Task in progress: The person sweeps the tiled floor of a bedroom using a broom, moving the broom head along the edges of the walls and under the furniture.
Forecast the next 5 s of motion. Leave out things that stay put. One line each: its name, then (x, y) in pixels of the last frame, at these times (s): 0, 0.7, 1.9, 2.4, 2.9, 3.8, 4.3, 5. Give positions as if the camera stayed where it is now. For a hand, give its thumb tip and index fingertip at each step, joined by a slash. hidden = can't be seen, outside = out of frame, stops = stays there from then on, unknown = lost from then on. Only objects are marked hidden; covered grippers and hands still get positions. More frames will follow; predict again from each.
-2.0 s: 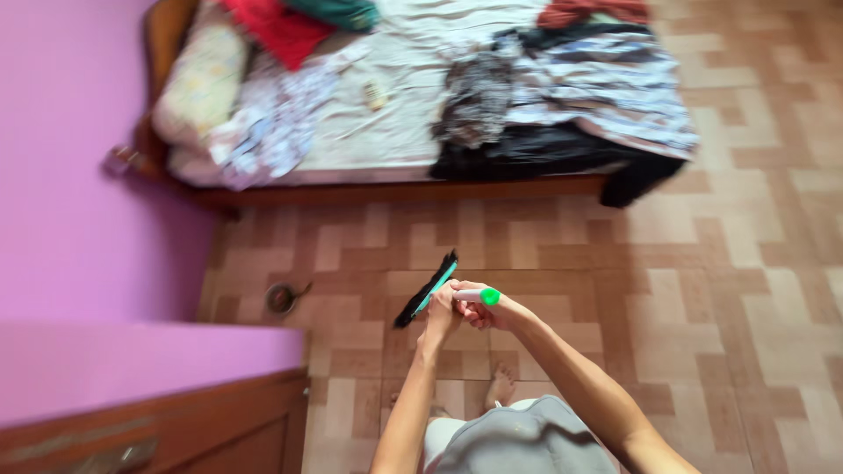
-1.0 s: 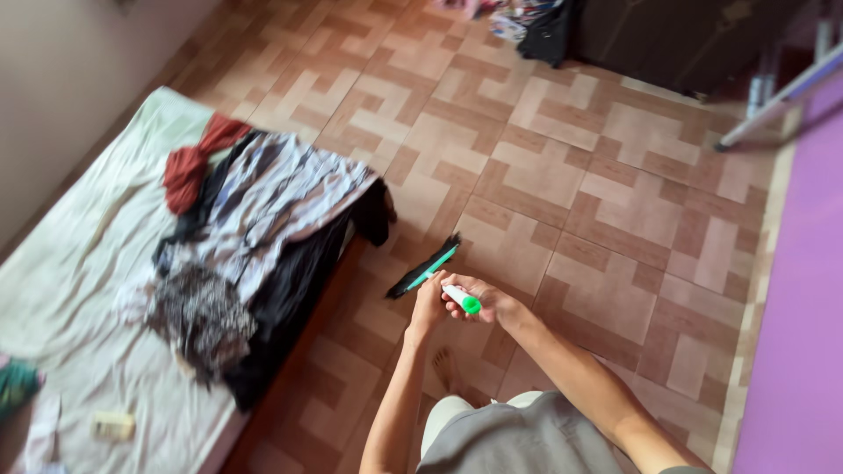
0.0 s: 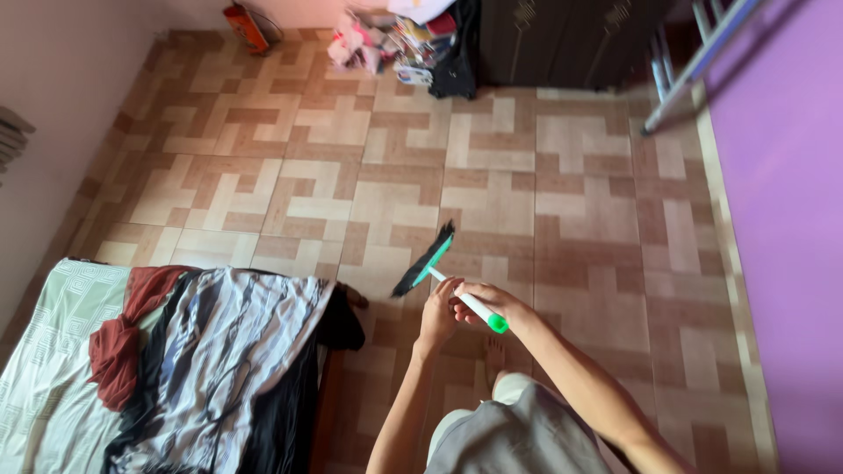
broom with white handle and green head: (440, 276) (410, 203) (243, 156) (217, 140) (159, 146) (45, 152) outside outside
left hand: (458, 304)/(462, 278) (423, 234)/(412, 210) (259, 163)/(245, 151) (220, 137)/(205, 131) (160, 137)/(146, 132) (54, 139)/(42, 141) (7, 148)/outside outside
right hand: (457, 289)/(453, 300) (431, 223)/(440, 227) (260, 151)/(266, 157) (245, 141)/(251, 136) (188, 140)/(193, 136) (82, 141)/(84, 139) (43, 154)/(43, 154) outside

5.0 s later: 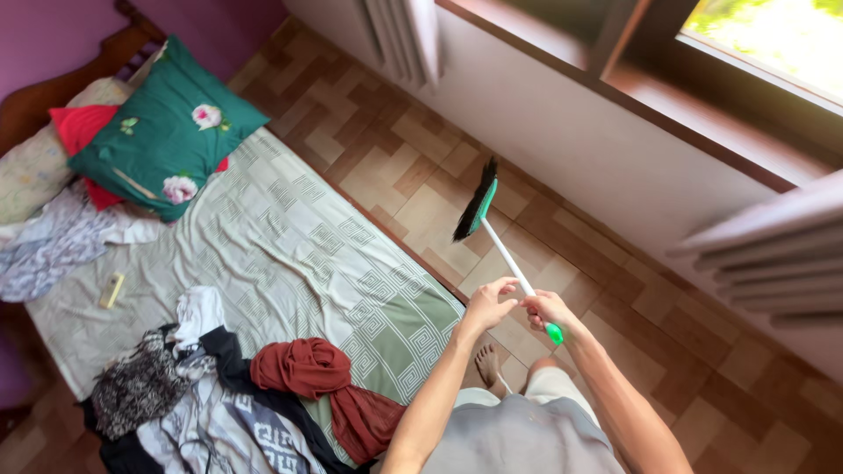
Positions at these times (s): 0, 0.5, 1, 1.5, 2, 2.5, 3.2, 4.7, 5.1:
broom with white handle and green head: (501, 245) (473, 182) (463, 145) (396, 119) (344, 98) (303, 57) (266, 28) (233, 3) (210, 26)
left hand: (514, 302)/(516, 280) (494, 223)/(487, 205) (484, 179)/(475, 165) (418, 145)/(409, 133) (356, 125)/(348, 116) (309, 66)/(302, 61) (259, 35)/(252, 29) outside outside
right hand: (524, 304)/(526, 301) (505, 221)/(507, 220) (501, 173)/(503, 175) (431, 138)/(436, 137) (372, 116)/(374, 117) (331, 65)/(332, 68) (289, 39)/(292, 37) (250, 1)/(256, 9) (232, 17)/(233, 25)

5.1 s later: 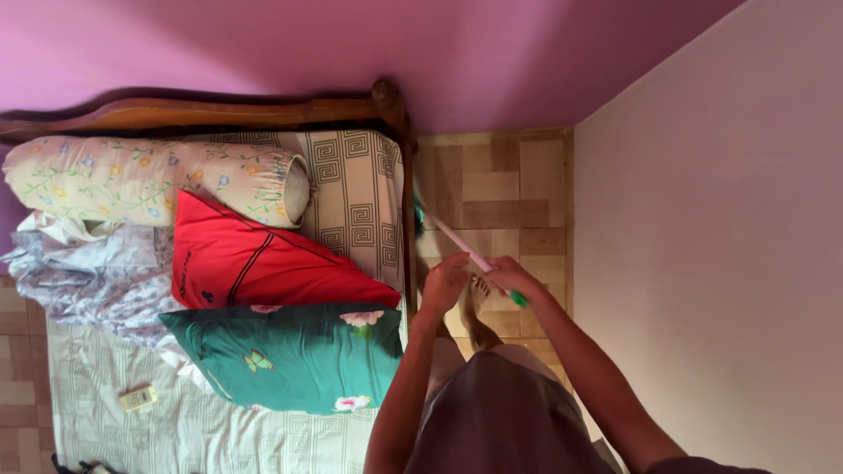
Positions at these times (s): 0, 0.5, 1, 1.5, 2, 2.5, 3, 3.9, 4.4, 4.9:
broom with white handle and green head: (453, 237) (531, 213) (442, 219) (529, 232) (536, 203) (537, 220) (541, 203) (523, 221) (516, 255) (532, 246)
left hand: (465, 275)/(465, 254) (469, 261)/(474, 240) (458, 247)/(467, 228) (465, 243)/(475, 226) (493, 254)/(504, 238) (519, 252)/(535, 241) (511, 218)/(530, 211) (508, 233)/(521, 239) (507, 252)/(523, 260) (513, 268)/(528, 274)
right hand: (486, 277)/(478, 268) (527, 262)/(530, 267) (465, 269)/(464, 273) (509, 277)/(508, 281) (529, 236)/(525, 242) (525, 275)/(519, 277) (516, 247)/(512, 246) (489, 255)/(488, 253) (461, 278)/(462, 276) (490, 278)/(491, 273)

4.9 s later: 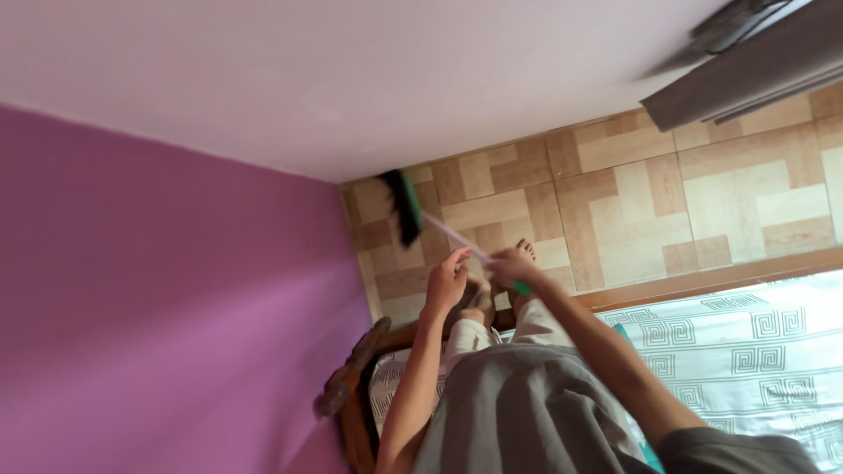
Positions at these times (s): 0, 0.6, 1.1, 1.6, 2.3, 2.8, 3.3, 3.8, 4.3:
broom with white handle and green head: (447, 230) (528, 240) (528, 218) (635, 196) (634, 207) (645, 191) (621, 212) (600, 214) (637, 253)
left hand: (465, 268)/(469, 250) (523, 247)/(530, 231) (560, 235)/(568, 221) (582, 226)/(592, 212) (613, 214)/(625, 201) (614, 209)/(630, 197) (584, 189)/(602, 182) (578, 207)/(596, 206) (565, 217)/(583, 219)
right hand: (486, 267)/(481, 264) (559, 293)/(555, 287) (572, 263)/(568, 258) (621, 255)/(620, 258) (646, 262)/(641, 262) (635, 252)/(633, 252) (587, 261)/(588, 264) (548, 265)/(553, 262) (567, 284)/(573, 281)

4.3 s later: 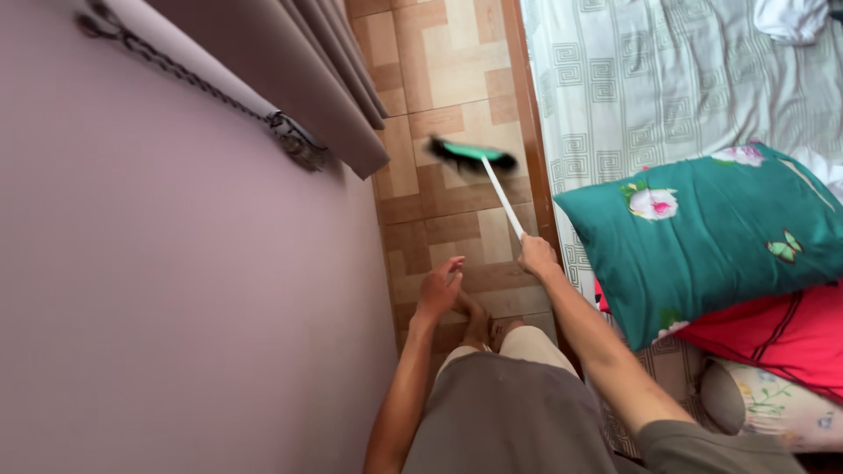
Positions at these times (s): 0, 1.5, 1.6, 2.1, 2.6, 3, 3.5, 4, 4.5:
broom with white handle and green head: (499, 191) (435, 224) (433, 215) (523, 252) (459, 193) (511, 237) (492, 199) (465, 151) (472, 206)
left hand: (460, 277)/(463, 260) (461, 272)/(470, 258) (456, 264)/(466, 250) (460, 257)/(472, 245) (452, 251)/(464, 239) (455, 252)/(467, 240) (440, 240)/(450, 225) (457, 211)/(465, 195) (465, 194)/(469, 179)
right hand: (525, 255)/(523, 247) (465, 265)/(457, 266) (459, 265)/(450, 262) (490, 307)/(506, 300) (476, 238)/(471, 232) (498, 296)/(494, 296) (469, 239)/(474, 244) (490, 224)/(486, 212) (517, 231)/(507, 224)

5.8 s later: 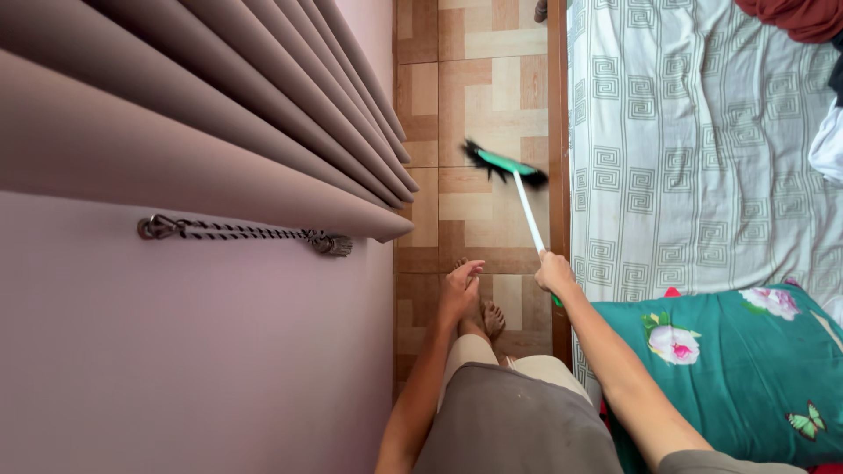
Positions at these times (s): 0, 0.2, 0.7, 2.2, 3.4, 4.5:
broom with white handle and green head: (526, 207) (500, 204) (451, 189) (468, 141) (462, 149) (520, 113)
left hand: (476, 276)/(482, 260) (475, 262)/(480, 246) (460, 216)/(466, 198) (495, 174)/(500, 155) (506, 152)/(507, 134) (543, 120)/(550, 101)
right hand: (542, 268)/(542, 255) (525, 264)/(526, 248) (482, 219)/(477, 217) (518, 190)/(509, 178) (511, 177)/(500, 178) (572, 152)/(560, 143)

